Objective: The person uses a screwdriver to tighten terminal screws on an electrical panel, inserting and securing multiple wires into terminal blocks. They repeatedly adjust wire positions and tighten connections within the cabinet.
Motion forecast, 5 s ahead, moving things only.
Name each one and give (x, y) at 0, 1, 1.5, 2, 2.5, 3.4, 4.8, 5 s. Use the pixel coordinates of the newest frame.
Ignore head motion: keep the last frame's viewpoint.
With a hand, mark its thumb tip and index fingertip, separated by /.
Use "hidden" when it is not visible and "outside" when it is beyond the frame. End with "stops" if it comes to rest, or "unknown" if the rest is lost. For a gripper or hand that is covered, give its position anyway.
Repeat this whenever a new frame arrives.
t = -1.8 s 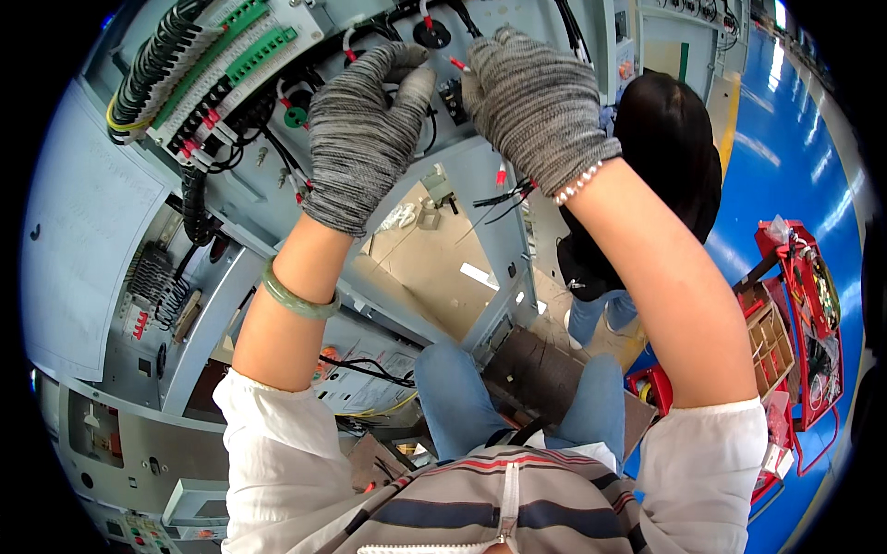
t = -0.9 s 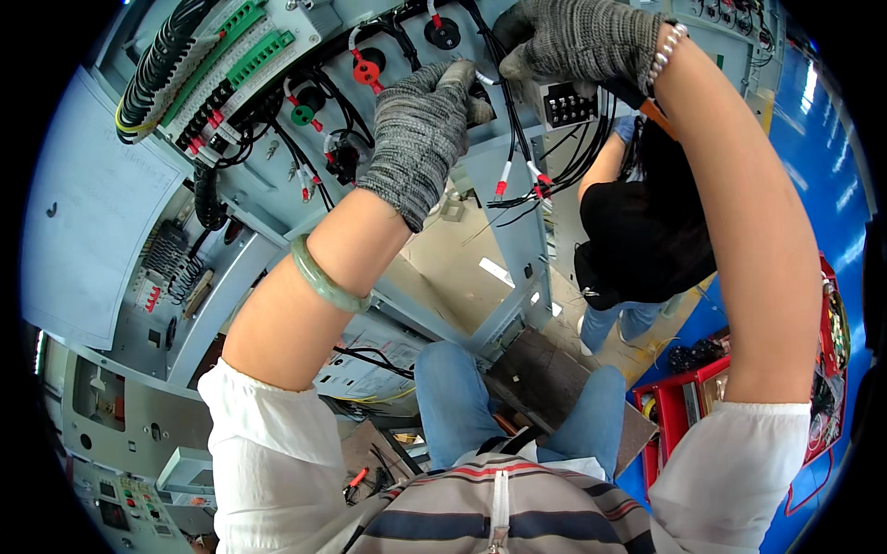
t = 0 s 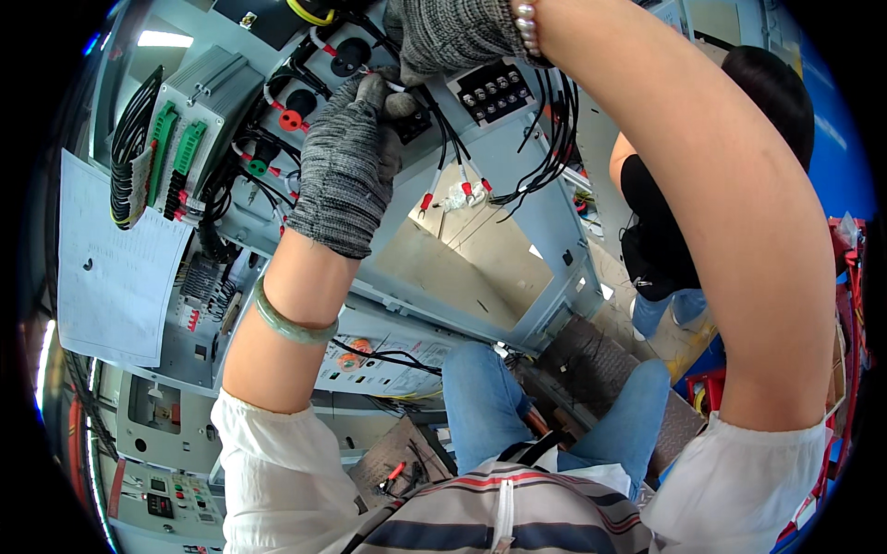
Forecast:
black wire with white sleeve and red terminal: (389, 84) (390, 87) (387, 85) (377, 76) (380, 67) (388, 62) hidden hidden
left hand: (370, 76)/(392, 77) (380, 77)/(389, 79) (379, 76)/(385, 79) (364, 80)/(380, 77) (382, 70)/(401, 71) (386, 66)/(407, 71) (407, 49)/(431, 45) (418, 55)/(440, 51)
right hand: (428, 56)/(440, 41) (422, 57)/(433, 35) (422, 62)/(430, 36) (417, 80)/(427, 49) (420, 78)/(431, 43) (425, 61)/(435, 37) (425, 69)/outside (412, 71)/outside

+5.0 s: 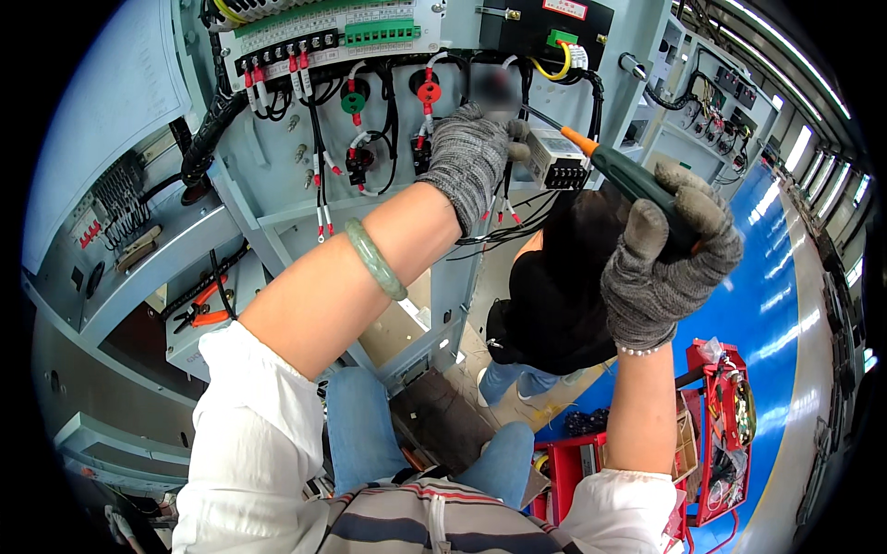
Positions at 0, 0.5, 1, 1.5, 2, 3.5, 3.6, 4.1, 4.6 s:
green and orange screwdriver: (624, 175) (565, 179) (594, 181) (592, 185) (582, 180) (582, 174) (578, 178) stops
left hand: (509, 120)/(521, 127) (511, 124)/(517, 126) (512, 132)/(517, 126) (515, 129)/(519, 119) (511, 129)/(522, 121) (501, 120)/(517, 116) (502, 121)/(516, 117) (467, 115)/(505, 94) (464, 90)/(490, 78)
right hand: (631, 200)/(677, 197) (580, 225)/(588, 201) (597, 213)/(634, 170) (578, 214)/(639, 172) (586, 210)/(627, 170) (581, 202)/(621, 159) (584, 205)/(615, 160) (585, 201)/(597, 167) (578, 198)/(582, 150)

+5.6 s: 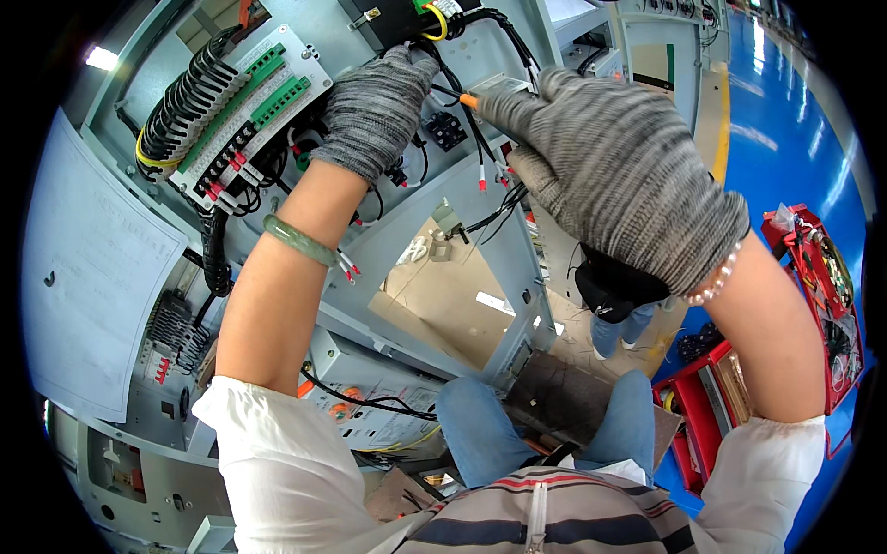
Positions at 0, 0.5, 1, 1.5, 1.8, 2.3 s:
green and orange screwdriver: (488, 109) (461, 108) (475, 124) (487, 122) (513, 123) (613, 291)
left hand: (400, 94)/(416, 71) (403, 94)/(415, 74) (415, 98)/(423, 79) (417, 101)/(427, 82) (431, 94)/(435, 83) (420, 141)/(430, 88)
right hand: (514, 144)/(503, 103) (483, 134)/(471, 107) (497, 115)/(479, 137) (502, 133)/(483, 96) (522, 114)/(496, 111) (652, 292)/(609, 251)

